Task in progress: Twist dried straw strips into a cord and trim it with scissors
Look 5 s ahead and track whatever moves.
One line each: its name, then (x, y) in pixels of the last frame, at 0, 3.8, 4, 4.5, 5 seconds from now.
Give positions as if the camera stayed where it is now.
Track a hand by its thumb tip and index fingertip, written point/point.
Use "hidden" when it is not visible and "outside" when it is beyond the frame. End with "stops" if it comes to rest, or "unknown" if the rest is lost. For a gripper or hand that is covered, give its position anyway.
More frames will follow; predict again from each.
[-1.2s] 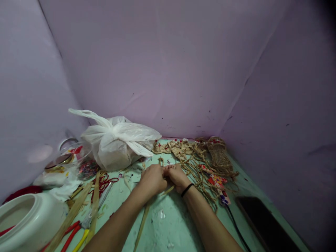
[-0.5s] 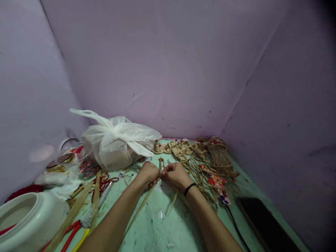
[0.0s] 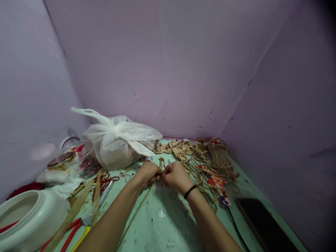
right hand: (163, 179)/(163, 182) (175, 174)/(172, 177) (172, 175)/(167, 176) (165, 174)/(166, 177) (165, 179)/(166, 179)

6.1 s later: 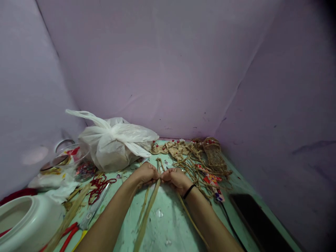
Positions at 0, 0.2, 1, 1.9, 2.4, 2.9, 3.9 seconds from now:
twisted straw cord with loose ends: (159, 176) (159, 176) (159, 167) (159, 179) (159, 176) (160, 177) (159, 179)
left hand: (160, 178)/(158, 181) (158, 178)/(159, 180) (163, 185)/(163, 181) (158, 186)/(157, 187) (161, 178)/(160, 181) (161, 178)/(160, 181) (158, 180)/(157, 183)
right hand: (162, 179)/(162, 178) (163, 178)/(162, 178) (165, 180)/(166, 178) (161, 178)/(162, 176) (162, 180)/(161, 180) (166, 182)/(165, 186) (160, 179)/(166, 181)

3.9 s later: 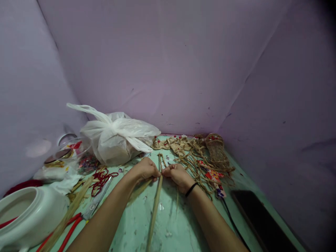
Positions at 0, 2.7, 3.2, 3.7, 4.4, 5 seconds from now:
dried straw strip: hidden (78, 207) (87, 206) (178, 180) (168, 193) (169, 195)
right hand: (162, 174)/(167, 176) (81, 191)/(85, 193) (71, 191)/(83, 188) (168, 163)/(173, 167) (170, 175)/(166, 177) (166, 178)/(166, 181)

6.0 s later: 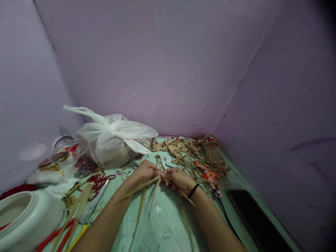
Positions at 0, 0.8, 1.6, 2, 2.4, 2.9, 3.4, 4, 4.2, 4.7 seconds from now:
left hand: (164, 175)/(161, 179) (161, 174)/(159, 177) (161, 174)/(157, 177) (158, 176)/(155, 178) (160, 173)/(155, 175) (159, 177)/(156, 179) (155, 179)/(155, 181) (155, 173)/(155, 177) (159, 176)/(161, 178) (159, 181)/(157, 182)
right hand: (159, 176)/(162, 179) (160, 174)/(165, 180) (165, 177)/(166, 182) (157, 181)/(156, 184) (163, 175)/(161, 173) (163, 181)/(159, 178) (159, 177)/(163, 178) (160, 179)/(161, 177) (160, 178)/(161, 176) (164, 181)/(162, 183)

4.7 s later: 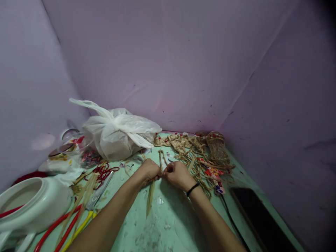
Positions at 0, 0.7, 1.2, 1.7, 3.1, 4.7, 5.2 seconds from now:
left hand: (161, 175)/(160, 176) (160, 174)/(159, 175) (157, 179)/(156, 182) (166, 179)/(161, 183) (159, 176)/(155, 179) (159, 178)/(155, 183) (159, 179)/(153, 180)
right hand: (166, 175)/(165, 177) (164, 169)/(163, 168) (163, 176)/(164, 179) (164, 179)/(166, 179) unknown

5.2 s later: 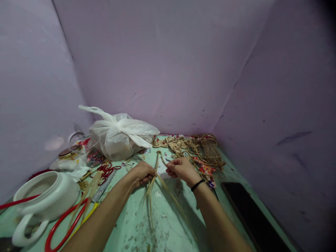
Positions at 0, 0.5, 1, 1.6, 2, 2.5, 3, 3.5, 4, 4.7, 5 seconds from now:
short dried straw strip: (185, 167) (185, 167) (185, 167) (185, 167) (185, 167) (185, 167) (185, 167) (185, 167) (185, 167) (185, 167) (181, 174)
right hand: (164, 168)/(165, 171) (159, 177)/(162, 178) (160, 176)/(161, 177) (164, 179)/(164, 179) (159, 183)/(159, 185) (159, 178)/(160, 179) (162, 180)/(163, 179) (161, 182)/(160, 179) (162, 187)/(159, 190) (200, 165)/(200, 166) (191, 158)/(191, 160)

